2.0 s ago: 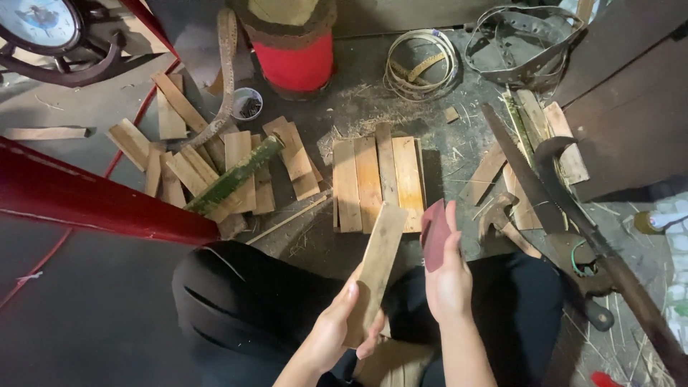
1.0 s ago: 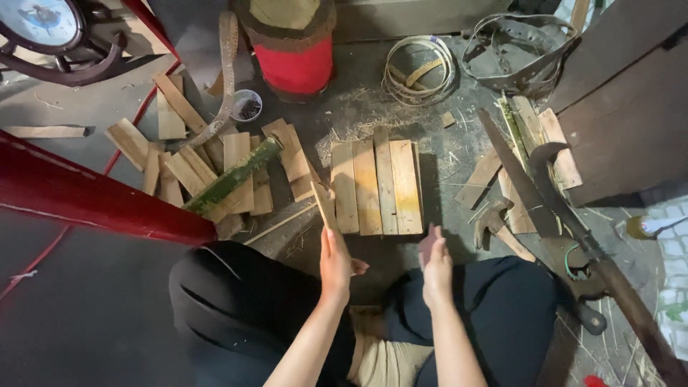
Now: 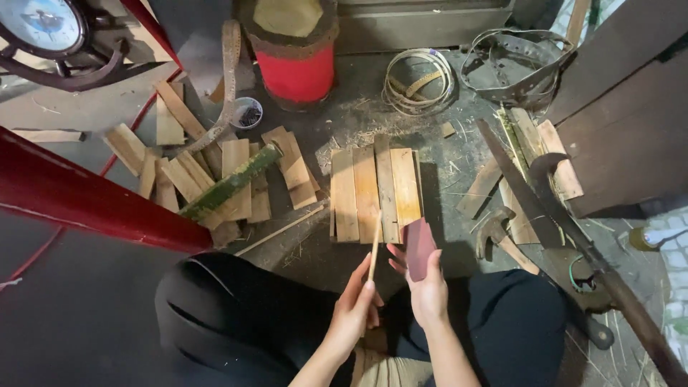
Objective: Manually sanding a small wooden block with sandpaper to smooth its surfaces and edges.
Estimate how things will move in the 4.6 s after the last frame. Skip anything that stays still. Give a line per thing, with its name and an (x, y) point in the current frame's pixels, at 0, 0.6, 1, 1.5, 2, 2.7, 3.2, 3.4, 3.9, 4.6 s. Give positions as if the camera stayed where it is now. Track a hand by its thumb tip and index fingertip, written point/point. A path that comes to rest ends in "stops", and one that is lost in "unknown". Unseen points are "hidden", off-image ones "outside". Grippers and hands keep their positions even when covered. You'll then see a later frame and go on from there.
small pale wooden slat: (374, 256) (401, 279) (385, 268) (396, 282) (400, 289) (359, 277) (357, 277) (377, 271) (392, 282) (366, 263)
maroon sandpaper piece: (419, 248) (420, 240) (412, 257) (414, 245) (406, 243) (424, 256) (414, 257) (418, 255) (419, 254) (411, 260)
left hand: (371, 281)/(370, 255) (401, 315)/(398, 279) (390, 303)/(381, 268) (398, 320)/(391, 284) (406, 328)/(398, 293) (346, 281)/(366, 261) (342, 281)/(361, 257) (370, 295)/(374, 269) (395, 317)/(392, 284) (363, 285)/(363, 265)
right hand: (438, 248)/(412, 230) (441, 252)/(430, 248) (430, 257)/(421, 256) (435, 255)/(423, 252) (430, 257)/(415, 256) (447, 258)/(439, 255) (435, 256)/(412, 249) (436, 255)/(417, 245) (435, 258)/(419, 251) (430, 263)/(421, 253)

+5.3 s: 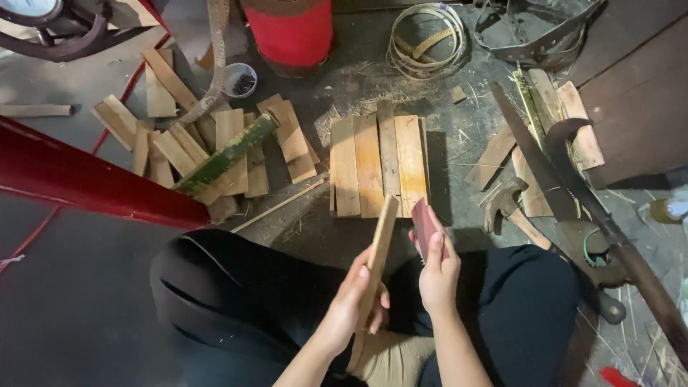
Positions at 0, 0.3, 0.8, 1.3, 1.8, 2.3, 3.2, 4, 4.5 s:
small pale wooden slat: (374, 263) (403, 255) (399, 254) (381, 239) (388, 250) (383, 245) (381, 247) (388, 254) (422, 253)
maroon sandpaper piece: (424, 228) (427, 220) (418, 226) (405, 228) (430, 224) (445, 223) (419, 232) (372, 226) (415, 215)
left hand: (366, 267)/(384, 245) (395, 287)/(400, 258) (396, 287)/(396, 258) (373, 267)/(377, 241) (379, 272)/(388, 247) (375, 270)/(383, 244) (375, 270)/(374, 243) (387, 284)/(364, 234) (181, 295)/(150, 292)
right hand: (437, 235)/(428, 213) (437, 232)/(429, 209) (415, 242)/(416, 213) (409, 247)/(401, 221) (445, 230)/(439, 203) (462, 228)/(455, 203) (443, 234)/(425, 222) (408, 236)/(385, 231) (447, 224)/(426, 208)

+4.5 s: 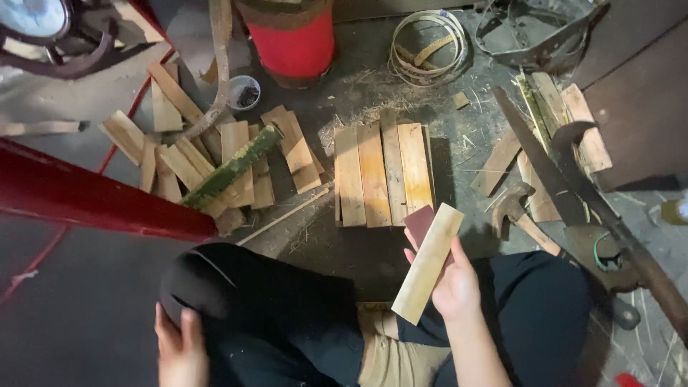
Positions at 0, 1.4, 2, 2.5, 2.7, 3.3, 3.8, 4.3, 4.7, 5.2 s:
small pale wooden slat: (428, 263) (416, 268) (381, 274) (388, 275) (362, 256) (374, 265) (385, 273) (391, 276) (391, 275) (407, 286)
maroon sandpaper piece: (420, 225) (406, 230) (409, 229) (410, 213) (385, 235) (397, 230) (411, 222) (415, 219) (417, 215) (418, 228)
left hand: (189, 311)/(159, 308) (384, 281)/(387, 260) (378, 293)/(396, 292) (388, 292)/(399, 296) (367, 274)/(381, 280) (377, 280)/(391, 282) (384, 288)/(394, 295) (387, 297)/(392, 306) (388, 297)/(395, 303) (403, 318)/(410, 320)
right hand: (453, 233)/(431, 217) (442, 239)/(412, 225) (427, 224)/(405, 217) (417, 230)/(413, 207) (398, 246)/(389, 221) (402, 239)/(396, 216) (419, 231)/(409, 216) (426, 231)/(417, 214) (423, 230)/(416, 212) (440, 229)/(420, 217)

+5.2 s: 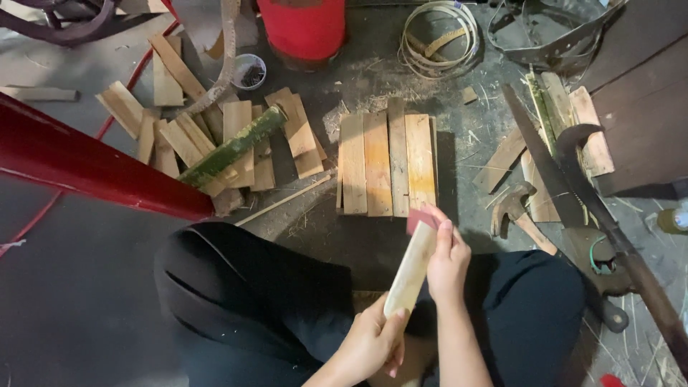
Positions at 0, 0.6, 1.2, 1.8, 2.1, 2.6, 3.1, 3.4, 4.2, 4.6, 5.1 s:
small pale wooden slat: (407, 277) (398, 268) (386, 264) (401, 278) (389, 270) (395, 277) (390, 271) (392, 275) (387, 276) (383, 265) (390, 264)
maroon sandpaper piece: (423, 220) (422, 207) (420, 223) (446, 218) (428, 221) (428, 227) (423, 219) (424, 221) (423, 230) (432, 218) (437, 221)
left hand: (402, 309)/(408, 311) (395, 296)/(402, 302) (383, 283)/(393, 289) (390, 312)/(396, 315) (383, 295)/(388, 308) (391, 306)/(396, 318) (386, 296)/(389, 308) (386, 301)/(391, 313) (384, 306)/(390, 314) (378, 290)/(388, 302) (380, 292)/(386, 302)
right hand: (446, 223)/(425, 209) (439, 225)/(435, 194) (443, 229)/(431, 194) (485, 215)/(450, 190) (459, 221)/(439, 193) (440, 220)/(415, 207) (441, 219)/(420, 203) (440, 221)/(425, 212) (429, 216)/(399, 216) (458, 219)/(433, 199) (457, 216)/(422, 212)

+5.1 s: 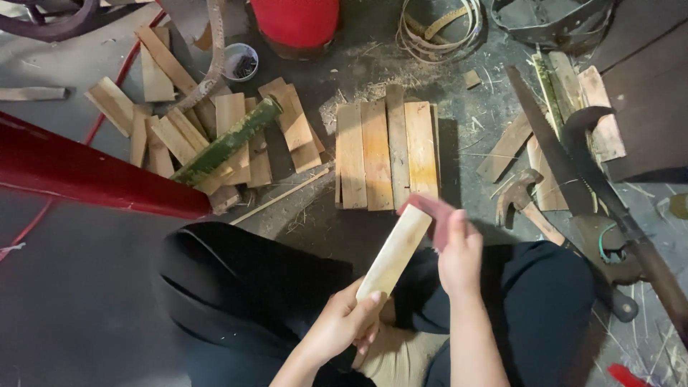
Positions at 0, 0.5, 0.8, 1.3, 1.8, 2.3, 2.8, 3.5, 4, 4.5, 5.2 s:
small pale wooden slat: (390, 261) (390, 261) (403, 257) (390, 252) (390, 248) (398, 256) (390, 259) (393, 260) (385, 251) (389, 249) (385, 255)
maroon sandpaper piece: (437, 216) (431, 219) (430, 218) (434, 215) (422, 214) (432, 210) (433, 217) (434, 217) (426, 216) (432, 210) (431, 217)
left hand: (379, 291)/(386, 300) (370, 275)/(386, 324) (392, 289)/(393, 293) (403, 278)/(396, 270) (387, 255)/(394, 262) (396, 270)/(396, 280) (386, 273)/(388, 285) (389, 279)/(392, 286) (385, 268)/(387, 277) (386, 269)/(390, 277) (380, 275)/(378, 284)
right hand: (459, 211)/(422, 207) (463, 212)/(431, 194) (460, 213)/(429, 193) (464, 209)/(439, 187) (445, 207)/(427, 191) (443, 205)/(421, 194) (447, 213)/(419, 196) (439, 216)/(416, 200) (431, 216)/(417, 196) (443, 209)/(428, 199) (429, 216)/(412, 206)

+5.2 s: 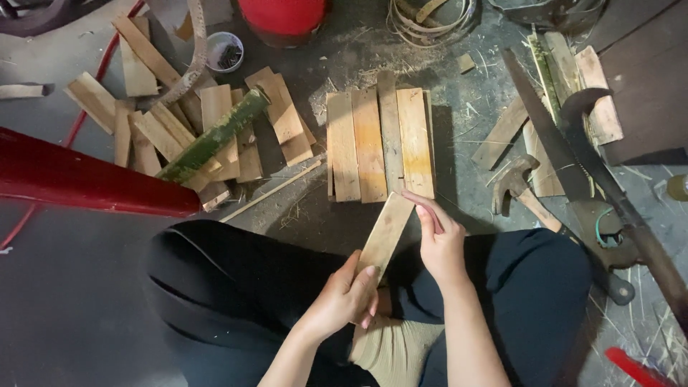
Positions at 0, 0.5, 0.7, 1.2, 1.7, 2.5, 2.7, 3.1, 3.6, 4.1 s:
maroon sandpaper piece: (426, 207) (410, 209) (415, 211) (421, 216) (428, 207) (417, 207) (417, 207) (452, 203) (433, 203) (439, 200)
left hand: (375, 269)/(374, 278) (378, 259)/(384, 264) (382, 264)/(388, 270) (387, 267)/(387, 277) (387, 277)/(384, 286) (380, 271)/(378, 280) (382, 276)/(377, 284) (381, 265)/(383, 273) (383, 266)/(382, 276) (374, 254)/(378, 264)
right hand: (423, 207)/(406, 197) (413, 216)/(407, 189) (409, 218)/(405, 198) (411, 214)/(411, 201) (430, 205)/(414, 198) (415, 211)/(410, 199) (416, 210)/(413, 198) (469, 202)/(457, 199) (445, 197)/(436, 195) (458, 196)/(450, 194)

